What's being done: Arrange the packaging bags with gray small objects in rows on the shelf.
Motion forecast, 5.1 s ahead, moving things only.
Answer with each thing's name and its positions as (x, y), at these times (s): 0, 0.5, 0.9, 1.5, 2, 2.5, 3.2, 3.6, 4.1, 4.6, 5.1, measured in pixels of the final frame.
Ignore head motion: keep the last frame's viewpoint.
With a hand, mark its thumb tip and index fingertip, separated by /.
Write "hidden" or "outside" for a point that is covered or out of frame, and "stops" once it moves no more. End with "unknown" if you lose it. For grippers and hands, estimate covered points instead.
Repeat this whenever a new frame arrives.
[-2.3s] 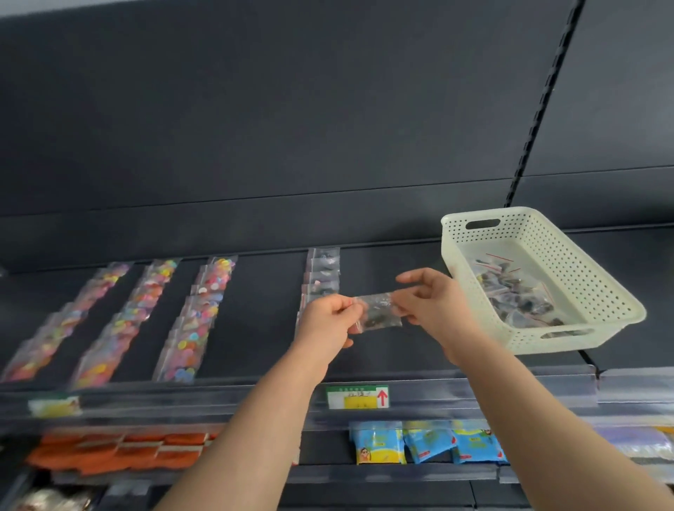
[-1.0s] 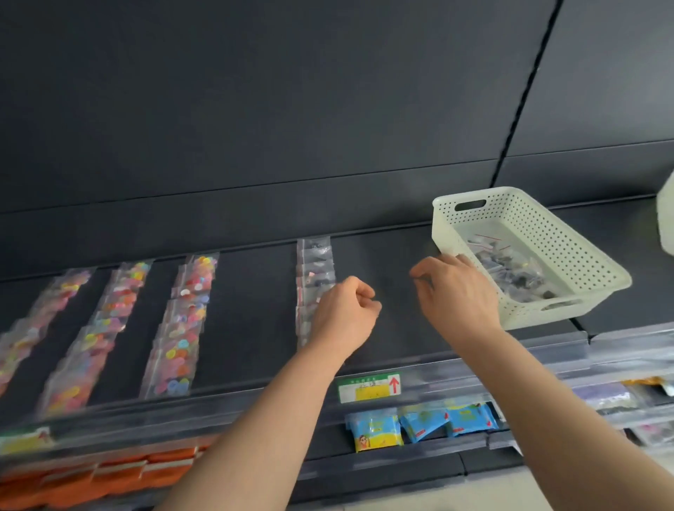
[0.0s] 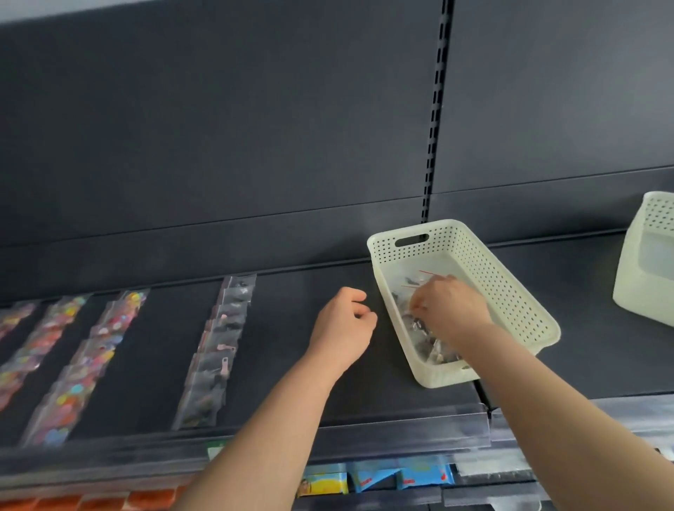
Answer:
clear bag with gray and pink zipper parts: (423, 308) (385, 276) (329, 313) (280, 301) (301, 277) stops
clear bag with gray and yellow zipper parts: hidden hidden (337, 331) (324, 361) (324, 361) (324, 361) (319, 347) (298, 316) (290, 315) (303, 316) (300, 314)
left hand: (369, 311)/(366, 292) (332, 294)/(337, 282) (319, 300)/(319, 299) (263, 295)/(269, 297) (277, 283)/(284, 295) (285, 275)/(279, 280) (314, 326)/(316, 330) (284, 302)/(288, 303) (275, 304)/(282, 307) (287, 311)/(294, 311) (282, 310)/(287, 310)
right hand: (418, 303)/(410, 305) (388, 248)/(385, 252) (324, 289)/(322, 298) (283, 317)/(281, 308) (311, 276)/(320, 262) (309, 274)/(321, 267) (354, 319)/(340, 314) (303, 317)/(304, 318) (297, 319)/(301, 316) (316, 303)/(317, 310) (310, 301)/(308, 304)

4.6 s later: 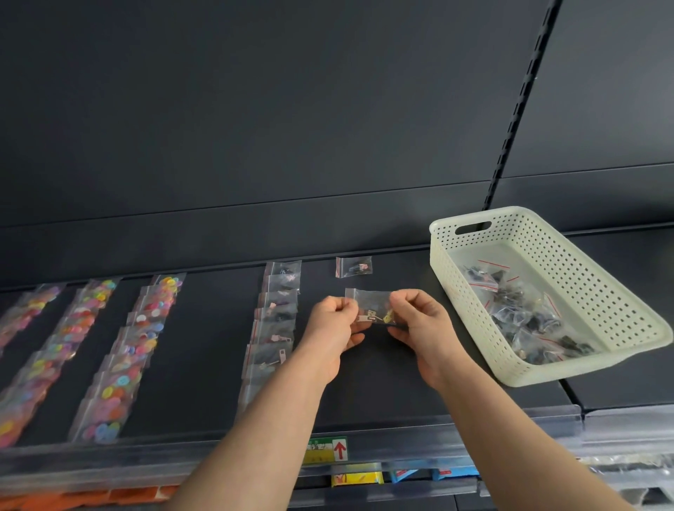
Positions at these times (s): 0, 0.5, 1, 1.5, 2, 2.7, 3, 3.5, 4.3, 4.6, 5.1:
clear bag with gray and yellow zipper parts: (370, 307) (363, 305) (357, 281) stops
clear bag with gray and blue zipper parts: hidden hidden hidden hidden (505, 280) (479, 261) (406, 281) (366, 301) (363, 296) (356, 299) (356, 299)
left hand: (351, 300)/(357, 301) (342, 300)/(348, 300) (338, 278)/(337, 285) (345, 274)/(335, 274) (453, 284)/(453, 278) (469, 250)/(465, 254) (389, 276)/(397, 282) (344, 303)/(352, 306) (358, 292)/(352, 294) (440, 288)/(436, 286) (491, 288)/(490, 280)
right hand: (389, 294)/(392, 301) (378, 291)/(377, 294) (374, 263)/(374, 268) (377, 260)/(376, 255) (518, 266)/(505, 267) (487, 249)/(485, 245) (422, 281)/(422, 264) (384, 301)/(386, 293) (389, 278)/(387, 272) (484, 260)/(477, 259) (539, 337)/(540, 325)

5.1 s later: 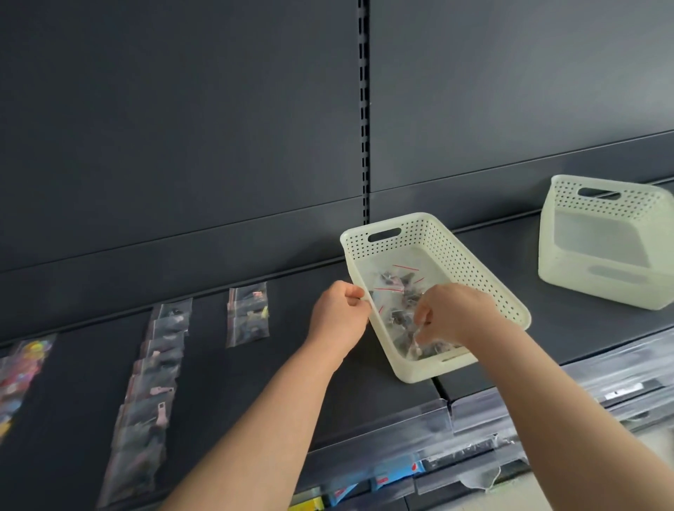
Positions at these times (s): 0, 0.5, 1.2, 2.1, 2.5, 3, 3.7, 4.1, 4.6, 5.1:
clear bag of gray zipper parts: (422, 339) (386, 278) (262, 353) (246, 354) stops
clear bag with gray and white zipper parts: hidden hidden hidden hidden hidden hidden (418, 325) (360, 289) (262, 329) (242, 348)
left hand: (366, 299)/(365, 292) (351, 283)/(351, 283) (247, 349)/(254, 317) (231, 344)/(215, 334) (235, 335)/(210, 328) (348, 310)/(342, 307) (376, 308)/(375, 300) (338, 269)/(351, 285) (241, 320)/(249, 326) (215, 338)/(225, 339)
right hand: (412, 338)/(413, 326) (394, 260)/(396, 254) (276, 339)/(274, 331) (263, 335)/(264, 342) (263, 333)/(270, 329) (401, 281)/(389, 282) (418, 306)/(415, 304) (371, 281)/(368, 281) (271, 337)/(285, 315) (250, 357)/(259, 335)

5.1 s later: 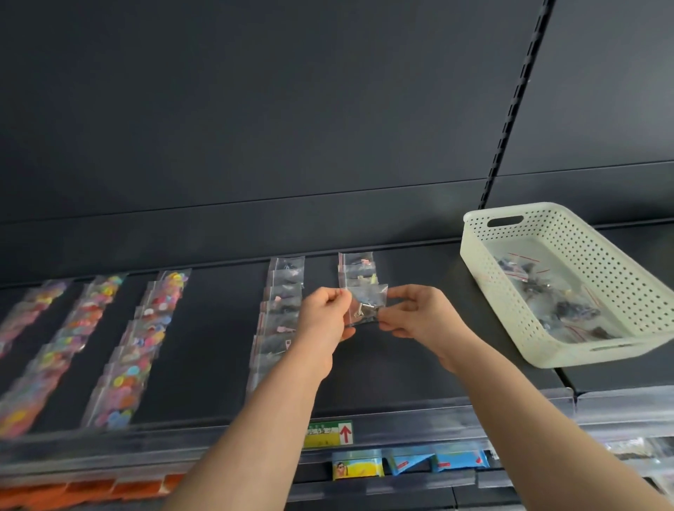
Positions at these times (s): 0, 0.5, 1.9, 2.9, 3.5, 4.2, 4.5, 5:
clear bag with gray and white zipper parts: (366, 305) (370, 331) (362, 326) stops
clear bag of gray zipper parts: hidden hidden (566, 308) (450, 287) (368, 349) (361, 348) stops
shallow cream perforated basket: (563, 282) (563, 282) (573, 282) (591, 278) stops
left hand: (343, 291)/(350, 294) (348, 315)/(352, 320) (529, 295)/(518, 267) (429, 283)/(437, 288) (336, 349)/(347, 355) (439, 316)/(434, 311) (546, 300)/(530, 289) (572, 279)/(544, 269)
right hand: (378, 313)/(382, 296) (387, 324)/(385, 325) (587, 304)/(567, 296) (473, 279)/(470, 261) (378, 352)/(389, 324) (513, 277)/(503, 272) (634, 283)/(602, 274) (613, 316)/(591, 311)

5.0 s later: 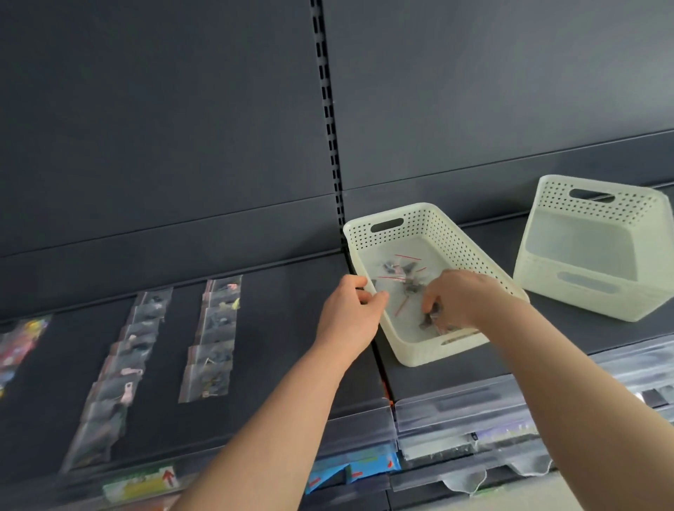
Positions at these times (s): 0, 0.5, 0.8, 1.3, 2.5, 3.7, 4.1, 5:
clear bag of gray zipper parts: (431, 316) (401, 272) (370, 282) (249, 318) (202, 403) (198, 398) stops
clear bag of dark gray zipper parts: hidden (409, 290) (380, 300) (301, 364) (296, 375) (270, 368) (195, 420) (197, 425)
left hand: (386, 289)/(372, 280) (376, 284)/(362, 276) (356, 275)/(354, 276) (241, 326)/(249, 320) (185, 404)/(176, 400) (259, 368)/(258, 366) (189, 414)/(182, 419) (246, 362)/(243, 359)
right hand: (438, 318)/(421, 315) (402, 263)/(405, 271) (369, 271)/(371, 280) (289, 344)/(291, 336) (215, 394)/(229, 356) (288, 351)/(288, 354) (213, 406)/(224, 384) (294, 325)/(288, 323)

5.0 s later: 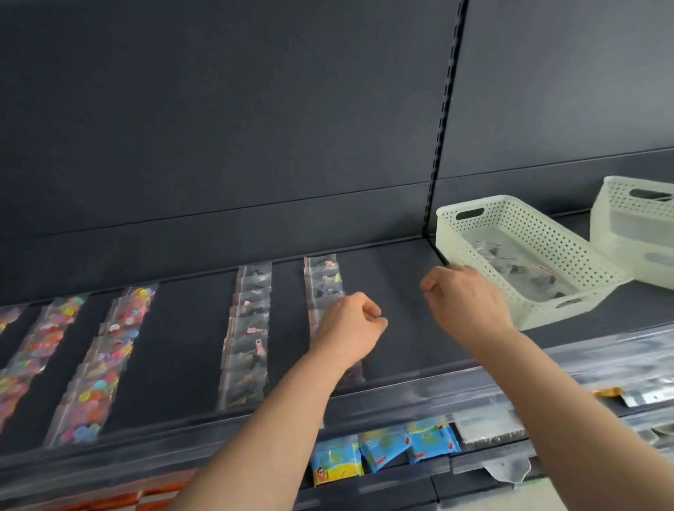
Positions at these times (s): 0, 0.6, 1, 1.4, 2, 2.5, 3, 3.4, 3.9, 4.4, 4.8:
clear bag with gray and peach zipper parts: hidden hidden (479, 264) (478, 261) (428, 225) (399, 286) (390, 279) (380, 268) (362, 264) stops
left hand: (383, 317)/(379, 314) (498, 247)/(484, 249) (500, 241)/(494, 251) (492, 237)/(484, 244) (448, 223)/(448, 228) (399, 267)/(409, 265) (389, 269)/(387, 261) (373, 252)/(364, 251) (415, 243)/(411, 242) (485, 238)/(482, 240) (487, 237)/(485, 237)
right hand: (432, 283)/(421, 283) (558, 249)/(532, 241) (502, 240)/(524, 249) (497, 246)/(503, 241) (455, 215)/(465, 218) (424, 255)/(425, 265) (415, 262)/(413, 252) (400, 246)/(410, 233) (451, 221)/(441, 218) (523, 261)/(525, 254) (532, 244)/(529, 243)

